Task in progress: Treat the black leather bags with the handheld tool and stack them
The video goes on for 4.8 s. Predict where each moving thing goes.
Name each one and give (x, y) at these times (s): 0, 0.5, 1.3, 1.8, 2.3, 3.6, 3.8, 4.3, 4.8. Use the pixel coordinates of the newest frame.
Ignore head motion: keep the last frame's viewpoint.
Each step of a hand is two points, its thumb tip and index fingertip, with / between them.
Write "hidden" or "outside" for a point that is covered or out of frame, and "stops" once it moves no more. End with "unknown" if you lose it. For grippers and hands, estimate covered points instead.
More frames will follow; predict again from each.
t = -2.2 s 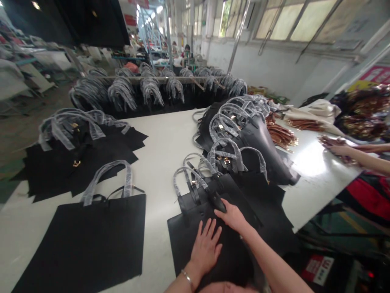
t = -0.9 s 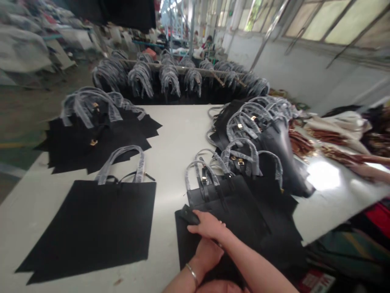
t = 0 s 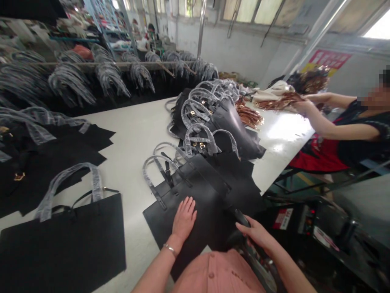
black handheld trimmer tool: (243, 220) (242, 199) (242, 192) (265, 196) (248, 195) (206, 212) (197, 211) (215, 204) (223, 198)
black leather bag panel with strap: (196, 213) (204, 208) (206, 200) (212, 208) (214, 207) (214, 203) (214, 204) (210, 206) (212, 207)
left hand: (195, 211)/(196, 202) (192, 195)/(189, 185) (186, 178)/(184, 183) (184, 163)/(184, 174) (182, 189)/(178, 191) (182, 206)/(181, 201) (181, 206)/(181, 202) (176, 200)/(174, 195) (204, 184)/(208, 184)
right hand: (237, 220)/(237, 214) (239, 200)/(241, 195) (239, 197)/(245, 191) (260, 200)/(267, 194) (247, 204)/(251, 193) (207, 220)/(205, 206) (198, 221)/(196, 207) (215, 210)/(217, 196) (223, 206)/(225, 193)

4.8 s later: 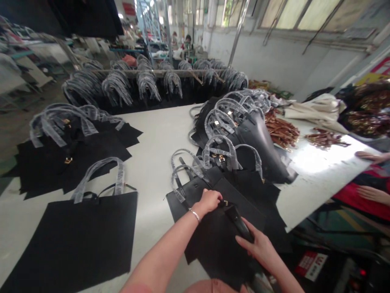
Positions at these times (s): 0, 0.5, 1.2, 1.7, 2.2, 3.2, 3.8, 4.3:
black handheld trimmer tool: (239, 225) (238, 222) (259, 215) (237, 211) (233, 208) (215, 216) (225, 205) (223, 201)
left hand: (219, 202)/(223, 203) (218, 207)/(223, 203) (220, 210)/(219, 215) (218, 198)/(222, 201) (219, 201)/(224, 202) (200, 202)/(200, 207) (204, 203)/(203, 207) (204, 205)/(202, 205)
right hand: (239, 235)/(242, 219) (236, 232)/(236, 215) (254, 223)/(260, 212) (236, 221)/(239, 207) (230, 215)/(233, 203) (216, 226)/(215, 210) (220, 212)/(225, 200) (221, 207)/(225, 197)

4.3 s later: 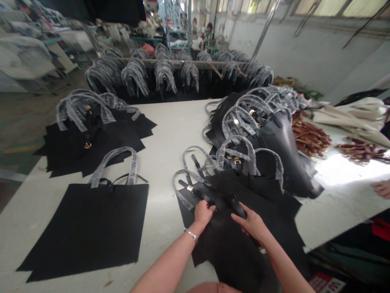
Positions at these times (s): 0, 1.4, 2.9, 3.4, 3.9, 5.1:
black handheld trimmer tool: (236, 208) (256, 238) (212, 218) (201, 207) (186, 216) (239, 196)
black leather bag panel with strap: (235, 232) (142, 230) (105, 239) stops
left hand: (215, 207)/(212, 207) (144, 192)/(145, 190) (204, 237)/(205, 221) (205, 238)/(206, 223) (204, 241)/(209, 234) (196, 240)/(208, 230)
right hand: (234, 214)/(238, 203) (254, 251)/(258, 233) (209, 223)/(211, 211) (199, 215)/(200, 208) (186, 223)/(187, 213) (233, 202)/(236, 193)

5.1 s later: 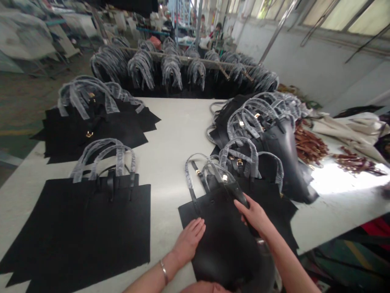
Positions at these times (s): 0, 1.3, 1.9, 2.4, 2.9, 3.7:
black handheld trimmer tool: (240, 196) (262, 197) (287, 269) (269, 241) (248, 234) (222, 225)
black leather bag panel with gold clasp: (222, 240) (222, 240) (222, 240) (231, 242) (235, 218) (228, 264)
left hand: (194, 237)/(207, 228) (227, 248)/(233, 230) (224, 237)/(232, 224) (199, 190)/(206, 185) (197, 202)/(194, 198) (209, 223)/(210, 225)
right hand: (234, 201)/(237, 194) (256, 200)/(257, 194) (283, 268)/(278, 264) (267, 252)/(272, 237) (247, 259)/(249, 230) (225, 241)/(222, 222)

